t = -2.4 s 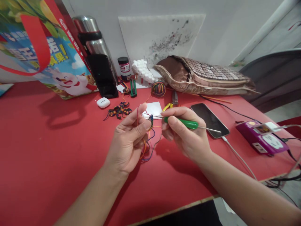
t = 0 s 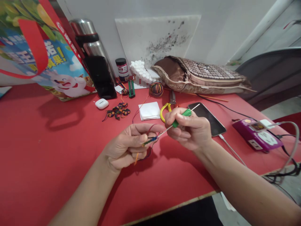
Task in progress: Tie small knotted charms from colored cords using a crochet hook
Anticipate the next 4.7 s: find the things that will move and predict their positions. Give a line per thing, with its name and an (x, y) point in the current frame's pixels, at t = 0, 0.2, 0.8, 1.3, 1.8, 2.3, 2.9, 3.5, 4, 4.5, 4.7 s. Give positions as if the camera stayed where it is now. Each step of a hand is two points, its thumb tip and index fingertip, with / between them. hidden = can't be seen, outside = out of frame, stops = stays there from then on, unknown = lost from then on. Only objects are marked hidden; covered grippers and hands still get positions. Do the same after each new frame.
green-handled crochet hook: (180, 119) (177, 117) (177, 116) (173, 119) (173, 116) (179, 116) (184, 118) (175, 132) (164, 140) stops
multicolored cord with partly knotted charm: (148, 142) (149, 137) (154, 132) (150, 133) (150, 129) (153, 133) (150, 130) (146, 128) stops
left hand: (153, 138)/(163, 131) (155, 134)/(161, 127) (161, 129)/(158, 120) (161, 130)/(153, 119) (159, 127)/(152, 115) (165, 135)/(161, 119) (159, 128)/(153, 115) (160, 126)/(148, 113) (154, 119)/(143, 109) (155, 122)/(144, 109) (156, 122)/(144, 110)
right hand: (176, 116)/(170, 123) (173, 113)/(168, 120) (168, 112)/(163, 117) (166, 116)/(160, 120) (165, 112)/(160, 115) (168, 111)/(166, 122) (169, 115)/(163, 122) (158, 129)/(149, 129) (154, 132)/(143, 125) stops

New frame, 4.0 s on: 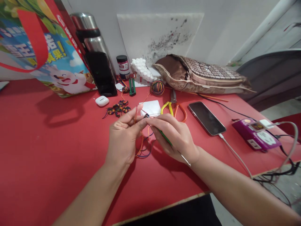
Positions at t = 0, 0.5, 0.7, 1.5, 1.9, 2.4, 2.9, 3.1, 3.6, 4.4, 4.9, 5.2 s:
green-handled crochet hook: (166, 137) (163, 138) (164, 138) (180, 122) (183, 117) (182, 117) (177, 117) (175, 117) (174, 118) (173, 118) (167, 133) (173, 129)
multicolored cord with partly knotted charm: (146, 124) (147, 124) (147, 124) (148, 126) (151, 129) (154, 131) (153, 125) (152, 124) (150, 125) stops
left hand: (155, 116)/(144, 106) (157, 119)/(145, 106) (158, 119)/(146, 107) (156, 123)/(149, 108) (157, 127)/(155, 114) (163, 131)/(162, 119) (159, 125)/(151, 109) (157, 124)/(151, 109) (156, 119)/(151, 109) (156, 119)/(149, 107) (157, 119)/(148, 107) (160, 122)/(146, 105)
right hand: (155, 129)/(144, 122) (154, 129)/(143, 123) (154, 130)/(142, 124) (160, 120)/(157, 123) (165, 117)/(164, 122) (168, 118)/(166, 122) (167, 111)/(162, 115) (163, 111)/(159, 115) (161, 113)/(157, 117) (161, 112)/(158, 114) (153, 124)/(146, 122) (155, 123)/(150, 122)

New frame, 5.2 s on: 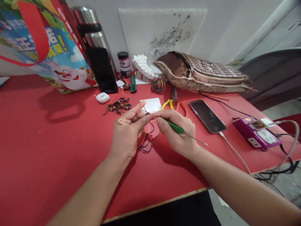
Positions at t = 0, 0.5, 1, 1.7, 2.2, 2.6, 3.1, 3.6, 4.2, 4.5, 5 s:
green-handled crochet hook: (173, 126) (167, 129) (174, 123) (178, 121) (171, 131) (181, 123) (185, 120) (185, 116) stops
left hand: (161, 119)/(147, 101) (156, 114)/(148, 101) (152, 112)/(146, 99) (154, 115)/(146, 97) (155, 114)/(150, 100) (150, 115)/(147, 100) (150, 118)/(149, 103) (149, 120)/(151, 105) (153, 117)/(149, 101) stops
right hand: (156, 119)/(150, 119) (155, 124)/(149, 117) (159, 121)/(153, 114) (160, 117)/(154, 116) (156, 128)/(148, 121) (164, 120)/(156, 117) (167, 119)/(161, 119) (173, 114)/(169, 119) (172, 115)/(167, 115) (172, 115)/(167, 115) (170, 115)/(165, 116)

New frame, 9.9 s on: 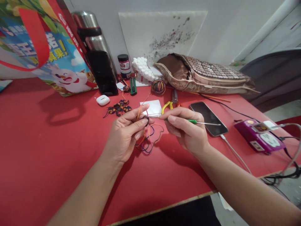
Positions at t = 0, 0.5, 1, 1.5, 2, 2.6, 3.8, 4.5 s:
green-handled crochet hook: (182, 120) (182, 121) (175, 133) (165, 136) (178, 125) (180, 116) (175, 117) (174, 119)
left hand: (152, 120)/(151, 107) (150, 120)/(150, 104) (149, 115)/(149, 103) (152, 117)/(147, 100) (149, 117)/(148, 97) (150, 120)/(151, 99) (149, 119)/(148, 103) (154, 119)/(147, 98)
right hand: (167, 117)/(162, 119) (166, 118)/(160, 120) (159, 129)/(149, 127) (155, 130)/(143, 121) (159, 121)/(153, 122) (169, 111)/(164, 117) (164, 110)/(158, 114) (162, 112)/(156, 115)

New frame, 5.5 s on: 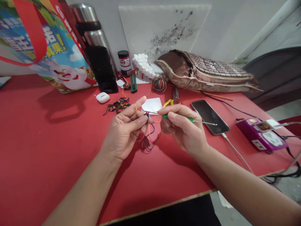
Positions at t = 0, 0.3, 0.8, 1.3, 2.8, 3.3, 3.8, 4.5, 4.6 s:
green-handled crochet hook: (180, 118) (178, 116) (179, 115) (183, 116) (175, 113) (174, 114) (169, 115) (172, 110) (170, 113)
multicolored cord with partly knotted charm: (147, 120) (147, 120) (144, 119) (146, 125) (154, 125) (151, 126) (151, 122) (153, 116) (153, 118)
left hand: (152, 116)/(148, 98) (152, 117)/(149, 101) (149, 116)/(147, 100) (148, 124)/(153, 104) (162, 124)/(160, 113) (157, 113)/(158, 123) (155, 112)/(157, 120) (142, 110)/(141, 114) (154, 118)/(149, 117)
right hand: (168, 113)/(162, 115) (169, 110)/(164, 110) (170, 109)/(166, 110) (175, 112)/(172, 114) (167, 106)/(163, 109) (159, 111)/(160, 112) (155, 115)/(149, 114) (159, 105)/(154, 110) (157, 107)/(151, 112)

